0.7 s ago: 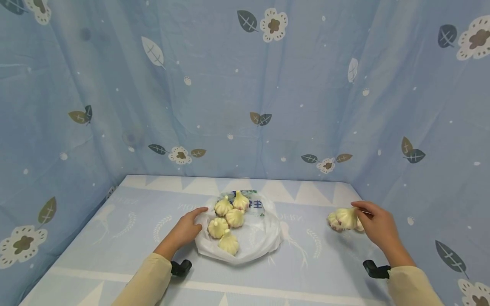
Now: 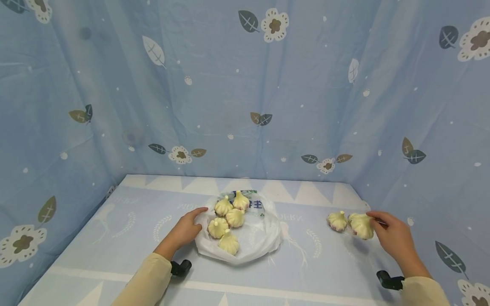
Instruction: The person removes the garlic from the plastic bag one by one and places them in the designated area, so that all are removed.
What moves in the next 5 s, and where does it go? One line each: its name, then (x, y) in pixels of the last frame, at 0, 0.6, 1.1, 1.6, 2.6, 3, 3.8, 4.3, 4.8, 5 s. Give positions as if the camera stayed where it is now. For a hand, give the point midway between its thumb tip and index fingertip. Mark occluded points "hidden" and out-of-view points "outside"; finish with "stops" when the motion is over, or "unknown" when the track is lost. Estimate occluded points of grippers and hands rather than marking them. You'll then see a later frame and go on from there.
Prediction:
garlic bulb: (362, 226) (375, 236) (376, 239) (377, 241) stops
right hand: (369, 217) (381, 226) (383, 230) (384, 233) (382, 231) (367, 223) (329, 212) (313, 207) (294, 203) (289, 202)

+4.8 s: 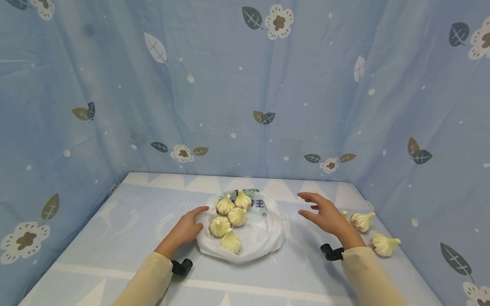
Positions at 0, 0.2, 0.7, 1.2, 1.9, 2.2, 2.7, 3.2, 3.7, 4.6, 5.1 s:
garlic bulb: (237, 217) (237, 217) (237, 217) (237, 217) (237, 217) (237, 217) (237, 217) (236, 218) (238, 217) (247, 215) (256, 212)
right hand: (297, 203) (291, 202) (279, 201) (268, 201) (253, 203) (250, 203) (243, 206) (237, 213) (240, 212) (249, 207) (258, 203)

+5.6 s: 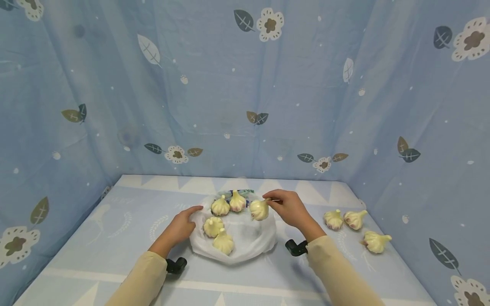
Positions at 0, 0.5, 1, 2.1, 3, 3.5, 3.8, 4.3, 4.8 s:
garlic bulb: (260, 210) (276, 211) (296, 212) (325, 221) (339, 228) (343, 234) (345, 235) (349, 235) (350, 235)
right hand: (263, 201) (281, 201) (301, 203) (331, 211) (344, 219) (349, 224) (350, 226) (354, 227) (357, 227)

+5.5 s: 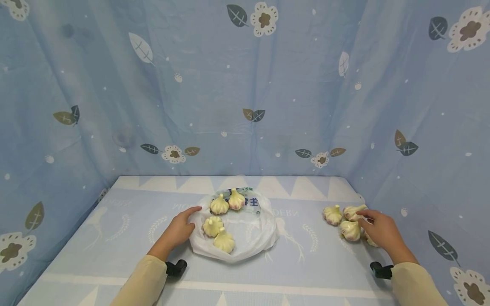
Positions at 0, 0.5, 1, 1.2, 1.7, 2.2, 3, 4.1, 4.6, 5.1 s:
right hand: (356, 218) (342, 210) (327, 206) (320, 206) (302, 206) (282, 213) (254, 220) (227, 230) (217, 233) (218, 234)

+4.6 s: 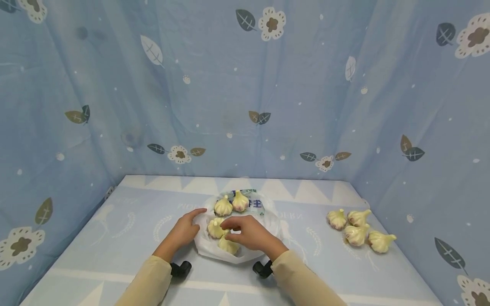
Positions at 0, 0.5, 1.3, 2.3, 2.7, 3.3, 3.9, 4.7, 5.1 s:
garlic bulb: (228, 244) (228, 243) (228, 242) (243, 233) (254, 226) (274, 221) (296, 219) (323, 224) (334, 229)
right hand: (220, 233) (222, 235) (225, 235) (240, 223) (254, 215) (275, 209) (299, 210) (326, 215) (337, 220)

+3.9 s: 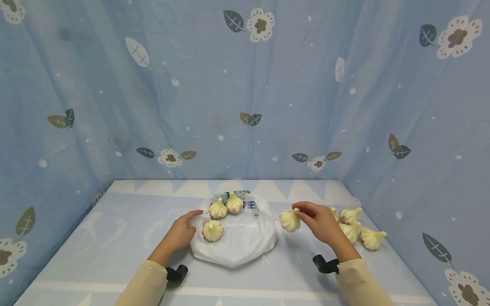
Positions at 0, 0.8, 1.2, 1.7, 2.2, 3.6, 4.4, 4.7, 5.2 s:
garlic bulb: (289, 220) (316, 224) (328, 228) (334, 231) stops
right hand: (292, 210) (318, 215) (330, 219) (334, 223) (336, 226) (335, 222) (309, 212) (296, 211) (283, 210)

